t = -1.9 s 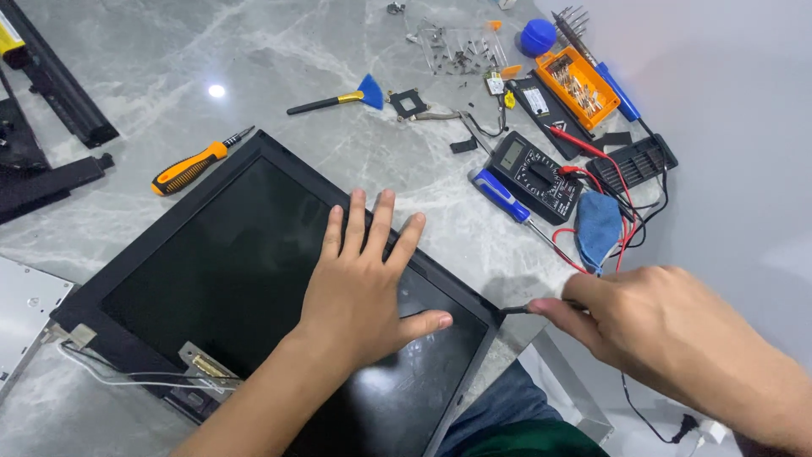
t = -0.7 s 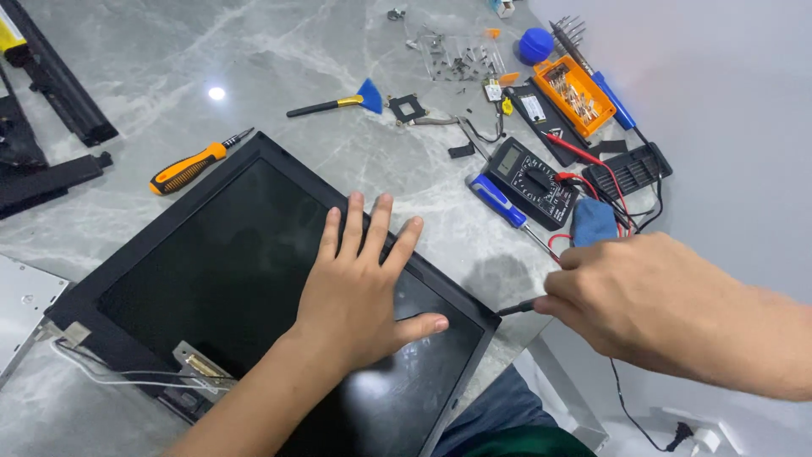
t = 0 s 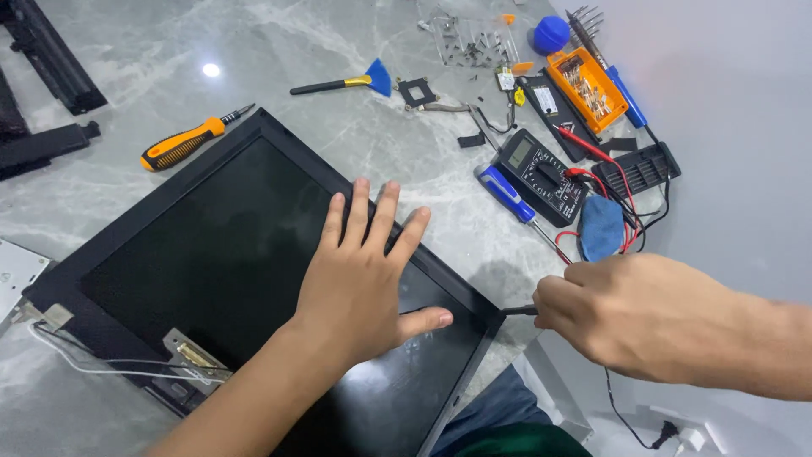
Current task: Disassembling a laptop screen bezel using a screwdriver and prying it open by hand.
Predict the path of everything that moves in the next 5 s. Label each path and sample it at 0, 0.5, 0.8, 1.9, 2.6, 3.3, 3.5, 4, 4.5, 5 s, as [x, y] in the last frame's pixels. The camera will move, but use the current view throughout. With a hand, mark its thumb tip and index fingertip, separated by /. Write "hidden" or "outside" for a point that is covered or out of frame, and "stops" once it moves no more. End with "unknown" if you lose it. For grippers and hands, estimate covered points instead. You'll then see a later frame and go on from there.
right hand: [547, 330]/[570, 312] [557, 313]/[598, 322] [524, 319]/[581, 304] [557, 314]/[590, 332] [519, 327]/[562, 310] [542, 326]/[542, 292] [513, 311]/[533, 296] [552, 320]/[510, 276] [537, 348]/[512, 257] [543, 331]/[554, 285]

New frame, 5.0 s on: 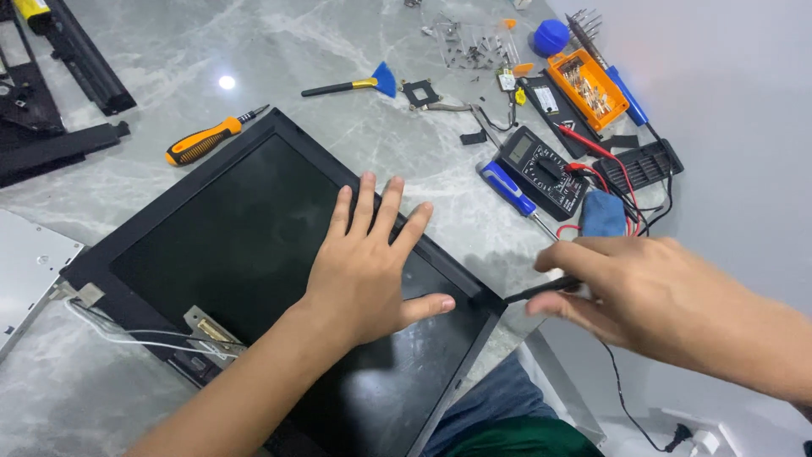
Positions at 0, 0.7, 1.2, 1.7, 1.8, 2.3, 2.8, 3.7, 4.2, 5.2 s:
black laptop screen assembly: [279, 301] [278, 300] [281, 300] [280, 301] [279, 301] [280, 302] [279, 302] [290, 301] [299, 286] [299, 290]
slim gray precision screwdriver: [556, 284] [556, 285] [554, 280] [552, 282] [552, 283] [552, 281] [552, 280] [651, 132] [538, 48] [546, 57]
right hand: [539, 315]/[551, 271] [556, 289]/[577, 283] [546, 278]/[555, 271] [539, 285]/[538, 272] [545, 295]/[525, 269] [554, 317]/[526, 253] [562, 312]/[527, 248] [618, 137]/[616, 138] [551, 39]/[547, 48] [563, 50]/[555, 62]

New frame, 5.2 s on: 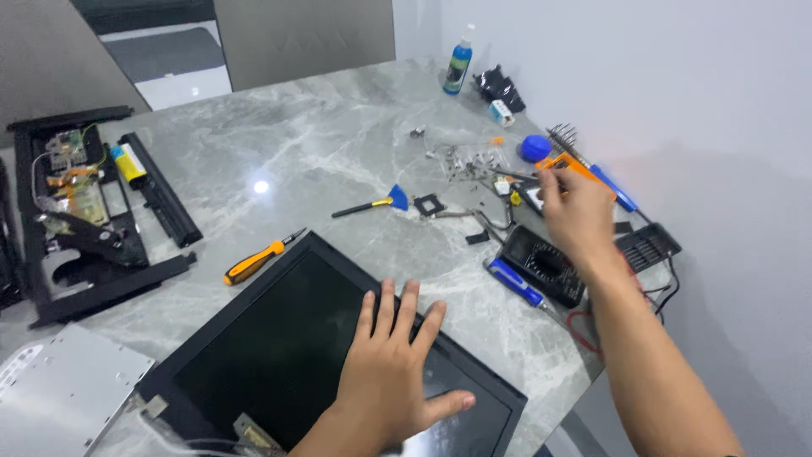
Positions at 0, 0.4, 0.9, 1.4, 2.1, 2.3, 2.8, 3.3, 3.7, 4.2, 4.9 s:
black laptop screen assembly: [330, 400] [349, 395] [361, 399] [356, 390] [355, 404] [357, 406] [350, 410] [349, 409] [353, 407] [350, 410] [348, 414]
slim gray precision screwdriver: [530, 178] [495, 307] [484, 314] stops
left hand: [474, 401]/[442, 302] [469, 407]/[438, 307] [284, 324]/[297, 322] [223, 339]/[211, 327] [244, 334]/[217, 300] [228, 325]/[219, 292] [396, 422]/[315, 312] [395, 423]/[316, 310] [393, 430]/[318, 313] stops
right hand: [543, 174]/[538, 180] [517, 319]/[511, 306] [500, 322]/[504, 301] [491, 387]/[498, 367] [488, 387]/[507, 357] [487, 389]/[511, 368] [488, 416]/[504, 376] [487, 418]/[507, 395] [498, 428]/[509, 401] [520, 433]/[532, 411] [514, 425]/[538, 413]

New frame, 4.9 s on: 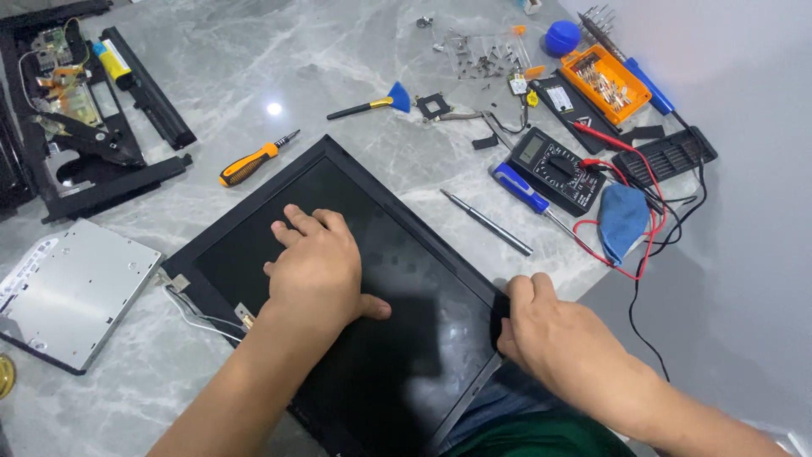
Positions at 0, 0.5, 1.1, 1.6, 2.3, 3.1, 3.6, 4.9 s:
black laptop screen assembly: [339, 305] [336, 306] [336, 306] [356, 305] [397, 305] [380, 303] [396, 294] [387, 305]
left hand: [391, 323]/[314, 215] [394, 320]/[314, 218] [395, 315]/[310, 217] [384, 273]/[311, 227] [514, 275]/[515, 268] [505, 288]/[493, 277] [504, 278]/[492, 275] [526, 339]/[504, 340]
right hand: [504, 323]/[528, 312] [518, 313]/[522, 310] [505, 309]/[520, 288] [511, 311]/[510, 286] [523, 314]/[528, 290] [528, 311]/[519, 289] [541, 339]/[524, 298] [549, 336]/[537, 311]

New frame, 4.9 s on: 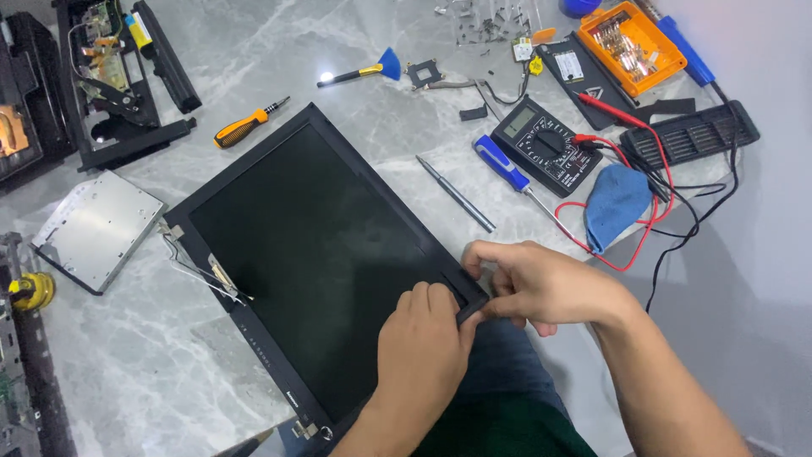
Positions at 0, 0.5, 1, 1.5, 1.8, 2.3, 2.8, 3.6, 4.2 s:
black laptop screen assembly: [324, 267] [323, 266] [325, 266] [324, 246] [320, 235] [320, 238] [319, 243] [314, 254] [307, 252]
left hand: [475, 318]/[448, 315] [470, 321]/[453, 316] [449, 293]/[466, 266] [463, 287]/[468, 254] [453, 279]/[467, 249] [453, 278]/[459, 250] [455, 285]/[459, 254] [447, 304]/[462, 250] [444, 302]/[456, 252]
right hand: [485, 316]/[479, 290] [471, 320]/[474, 288] [481, 315]/[464, 274] [482, 305]/[490, 290] [485, 304]/[476, 281] [482, 309]/[482, 288] [480, 309]/[475, 288] [476, 314]/[478, 295] [467, 314]/[473, 293]

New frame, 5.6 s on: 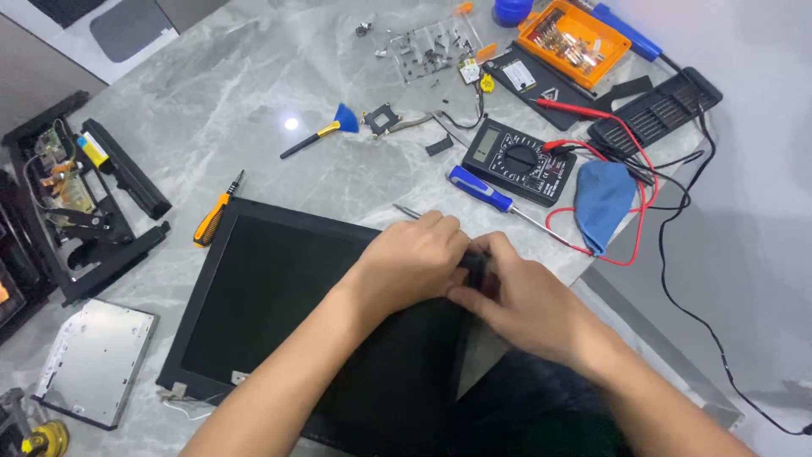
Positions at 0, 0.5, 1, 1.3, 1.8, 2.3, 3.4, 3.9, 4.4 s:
black laptop screen assembly: [324, 330] [320, 337] [305, 336] [308, 336] [308, 334] [311, 335] [314, 331] [312, 331] [303, 338]
left hand: [455, 259]/[444, 251] [372, 285]/[365, 238] [435, 355]/[354, 275] [439, 355]/[351, 277] [439, 350]/[352, 276] [440, 354]/[353, 277] [441, 362]/[357, 281] [438, 363]/[360, 281] [434, 356]/[355, 279]
right hand: [451, 298]/[467, 258] [459, 265]/[467, 247] [453, 231]/[448, 237] [459, 229]/[456, 243] [450, 236]/[447, 243] [457, 233]/[453, 240] [433, 246]/[422, 227] [447, 240]/[421, 221] [439, 339]/[443, 303]

